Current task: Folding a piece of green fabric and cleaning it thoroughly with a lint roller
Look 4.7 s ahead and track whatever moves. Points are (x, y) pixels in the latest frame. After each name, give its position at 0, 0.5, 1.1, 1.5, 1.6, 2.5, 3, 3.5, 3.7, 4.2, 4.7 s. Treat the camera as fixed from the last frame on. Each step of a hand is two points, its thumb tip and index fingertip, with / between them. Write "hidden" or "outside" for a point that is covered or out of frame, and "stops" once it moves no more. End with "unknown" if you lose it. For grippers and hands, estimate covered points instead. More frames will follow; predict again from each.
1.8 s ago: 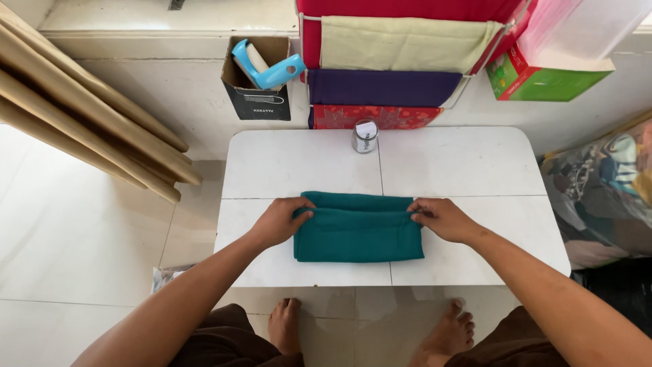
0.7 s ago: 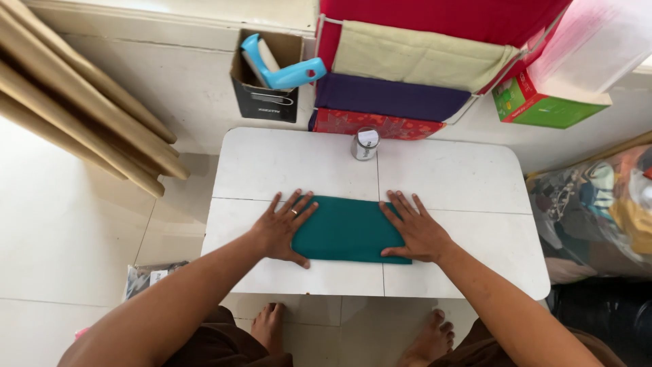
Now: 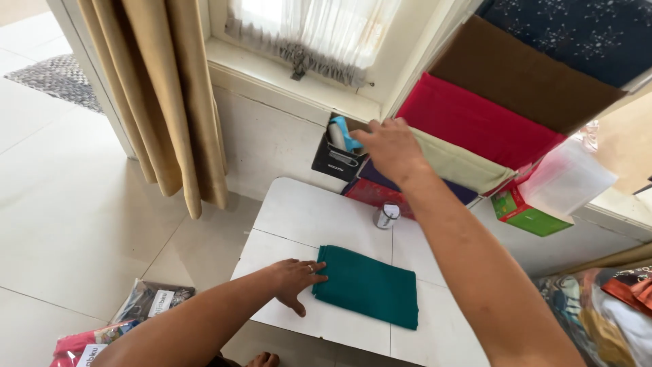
blue lint roller: (348, 138) (386, 293) (418, 287) (339, 269) (330, 265) (433, 294) (337, 280) (366, 262) (389, 277) (433, 222) (354, 141)
left hand: (301, 315)/(326, 276) (310, 318)/(332, 285) (322, 310)/(328, 281) (309, 271)/(312, 262) (305, 266)/(312, 257) (328, 286)/(328, 282) (326, 258)/(336, 250) (325, 277)/(327, 272) (324, 294)/(325, 285) (319, 297)/(324, 282) (315, 298)/(323, 281)
right hand: (379, 146)/(353, 134) (404, 287)/(400, 272) (440, 289)/(432, 276) (361, 272)/(353, 259) (351, 270)/(345, 256) (449, 297)/(438, 284) (358, 288)/(350, 273) (388, 263)/(379, 253) (411, 282)/(401, 268) (456, 250)/(451, 224) (375, 163)/(371, 130)

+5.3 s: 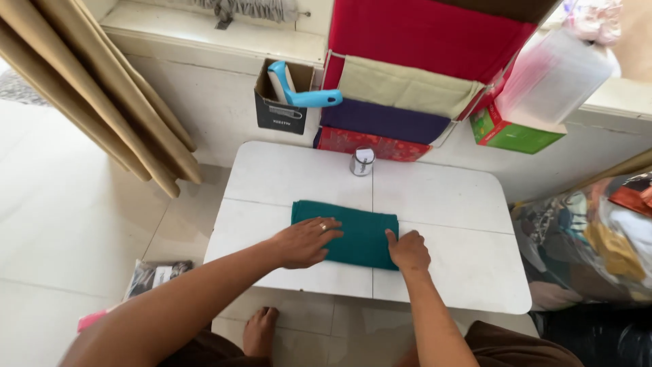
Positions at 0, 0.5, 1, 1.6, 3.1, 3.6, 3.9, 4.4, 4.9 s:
teal green fabric: (348, 236) (350, 235) (371, 246) (352, 243) (353, 234) stops
blue lint roller: (295, 93) (295, 93) (295, 93) (295, 93) (286, 70) (372, 229) (352, 220) (378, 235) (375, 249)
left hand: (324, 250)/(340, 235) (375, 217)/(366, 198) (358, 211)/(370, 211) (346, 241)/(340, 216) (331, 261)/(349, 245) (320, 285)/(337, 260) (330, 295)/(339, 273) (319, 265)/(336, 251) (311, 254)/(327, 240)
right hand: (385, 233)/(405, 243) (391, 229)/(395, 229) (386, 222)/(394, 217) (353, 234)/(355, 216) (320, 82)/(295, 69) (391, 237)/(379, 219) (369, 229)/(359, 216) (401, 238)/(388, 230) (399, 247)/(388, 245)

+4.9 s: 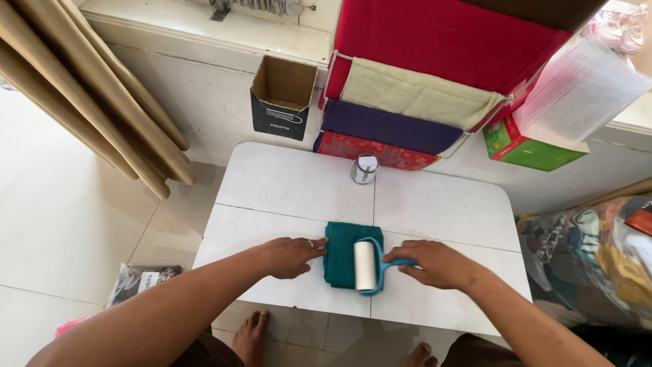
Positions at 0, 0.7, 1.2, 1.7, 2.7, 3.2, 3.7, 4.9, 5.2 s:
teal green fabric: (351, 256) (351, 256) (359, 259) (370, 220) (339, 246) stops
blue lint roller: (375, 265) (397, 256) (429, 221) (437, 210) (325, 236) (320, 83) (288, 92) (299, 94) (299, 94)
left hand: (306, 266)/(323, 251) (320, 240)/(328, 218) (352, 257)/(354, 227) (348, 235)/(358, 221) (291, 228)/(308, 215) (319, 252)/(337, 236) (321, 265)/(336, 245) (322, 240)/(329, 219) (329, 221)/(330, 214)
right hand: (400, 265)/(389, 262) (425, 260)/(410, 253) (459, 238)/(444, 221) (469, 232)/(456, 214) (349, 242)/(332, 231) (342, 110)/(331, 84) (311, 136)/(305, 93) (437, 198)/(442, 197) (597, 111)/(610, 117)

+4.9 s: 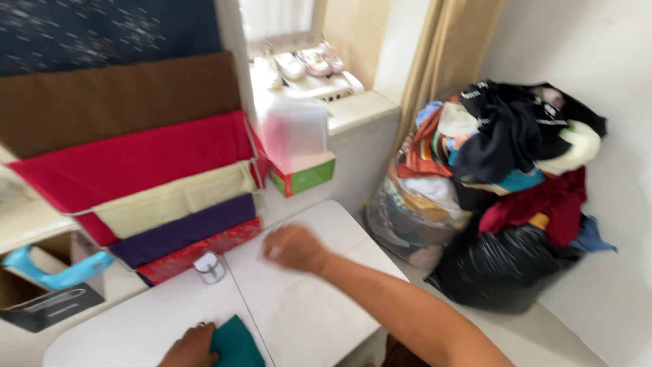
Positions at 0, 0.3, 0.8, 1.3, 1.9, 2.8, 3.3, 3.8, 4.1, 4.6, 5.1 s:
teal green fabric: (234, 345) (234, 345) (234, 345) (234, 345) (234, 345) (234, 345) (234, 345) (234, 345) (234, 345) (224, 365) (246, 299)
clear plastic bag: hidden (296, 129) (332, 103) (227, 288) (164, 354) (159, 342) (160, 331) (197, 346) (175, 343) outside outside
left hand: (219, 358)/(215, 331) (213, 335)/(213, 326) (215, 347)/(213, 326) (184, 344)/(178, 274) (133, 345)/(147, 333) (65, 366)/(80, 349) (77, 366)/(81, 335) outside/(135, 301) (144, 354)/(146, 345) outside outside
right hand: (268, 254)/(273, 249) (316, 133)/(328, 130) (366, 110)/(365, 107) (244, 227)/(239, 240) (236, 249)/(213, 282) (216, 286)/(205, 287) (219, 303)/(208, 272) (214, 353)/(187, 316) (211, 347)/(190, 296) (237, 364)/(254, 336) (251, 289)/(240, 284)

